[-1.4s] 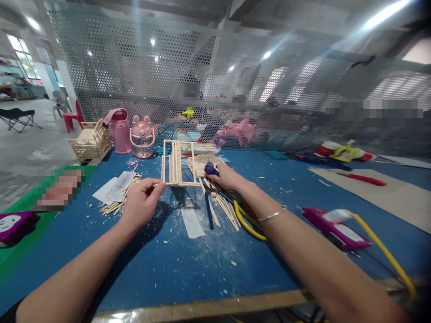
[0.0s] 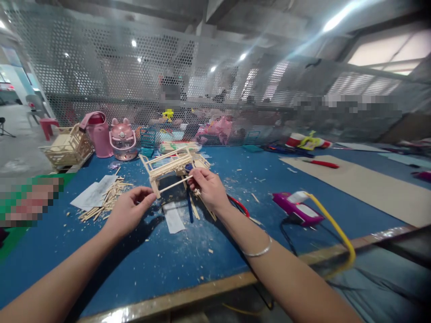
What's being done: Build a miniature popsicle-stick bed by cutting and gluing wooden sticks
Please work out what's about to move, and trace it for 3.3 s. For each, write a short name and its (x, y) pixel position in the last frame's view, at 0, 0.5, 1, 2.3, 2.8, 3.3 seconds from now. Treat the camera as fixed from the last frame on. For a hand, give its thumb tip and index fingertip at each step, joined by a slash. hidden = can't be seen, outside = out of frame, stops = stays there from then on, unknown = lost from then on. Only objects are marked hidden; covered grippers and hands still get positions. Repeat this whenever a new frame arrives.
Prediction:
miniature wooden stick bed: (170, 169) (160, 169) (158, 173) (158, 176) stops
scissors with red and yellow handles: (234, 203) (234, 203) (234, 203) (225, 206) (224, 204) (246, 194)
left hand: (154, 191)/(154, 198) (143, 187)/(144, 196) (144, 193)/(146, 194) (144, 197)/(144, 200) stops
right hand: (191, 170)/(189, 177) (178, 183)/(179, 192) (175, 189)/(178, 195) (217, 194)/(219, 195) (231, 209)/(223, 194) (230, 202)/(233, 184)

